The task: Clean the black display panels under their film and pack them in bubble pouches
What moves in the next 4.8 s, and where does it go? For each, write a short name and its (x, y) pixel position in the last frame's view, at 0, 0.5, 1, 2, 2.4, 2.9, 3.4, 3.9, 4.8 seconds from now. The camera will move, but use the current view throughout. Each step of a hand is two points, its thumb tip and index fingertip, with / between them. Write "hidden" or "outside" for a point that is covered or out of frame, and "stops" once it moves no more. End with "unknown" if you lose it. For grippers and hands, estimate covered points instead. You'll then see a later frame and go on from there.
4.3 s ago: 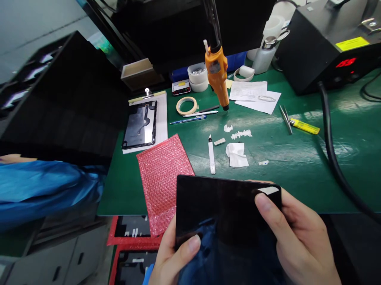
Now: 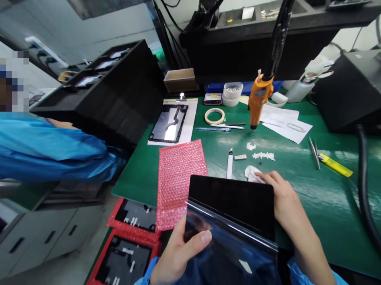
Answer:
black display panel with clear film: (231, 236) (239, 245) (237, 245) (232, 244) (225, 240) (229, 240) (232, 241) (235, 248) (239, 251)
white wiping cloth: (254, 174) (267, 202) (255, 202) (246, 196) (263, 190) (251, 186) (255, 190) (279, 194) (294, 208)
left hand: (211, 226)/(207, 217) (217, 239)/(210, 214) unknown
right hand: (261, 179)/(255, 180) (265, 199)/(269, 202) (252, 196)/(245, 197) (253, 194)/(239, 189) (261, 190)/(255, 190) (250, 189)/(238, 179) (247, 188)/(244, 187) (275, 190)/(275, 201) (274, 203)/(283, 206)

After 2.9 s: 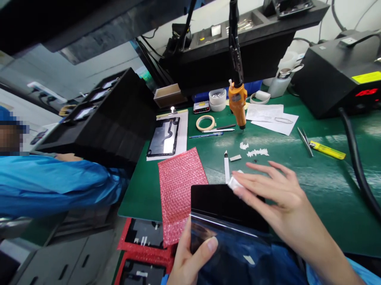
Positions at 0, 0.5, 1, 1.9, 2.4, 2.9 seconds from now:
black display panel with clear film: (231, 239) (232, 240) (235, 247) (239, 248) (244, 250) (249, 252)
white wiping cloth: (236, 183) (238, 186) (257, 186) (269, 196) (283, 189) (278, 188)
left hand: (213, 232)/(206, 210) (215, 235)/(208, 216) (212, 235)/(205, 220) (218, 238)/(207, 229) unknown
right hand: (239, 186)/(229, 178) (237, 185)/(234, 184) (263, 182)/(265, 193) (264, 195)/(272, 197) (290, 181)/(289, 215) (284, 178)/(285, 211)

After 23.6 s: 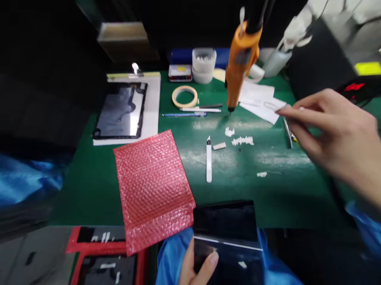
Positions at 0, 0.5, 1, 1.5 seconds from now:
white wiping cloth: (293, 110) (260, 225) (261, 215) (258, 214)
right hand: (291, 123)/(269, 113) (266, 243)/(250, 230) (265, 228)/(249, 217) (262, 225)/(251, 218)

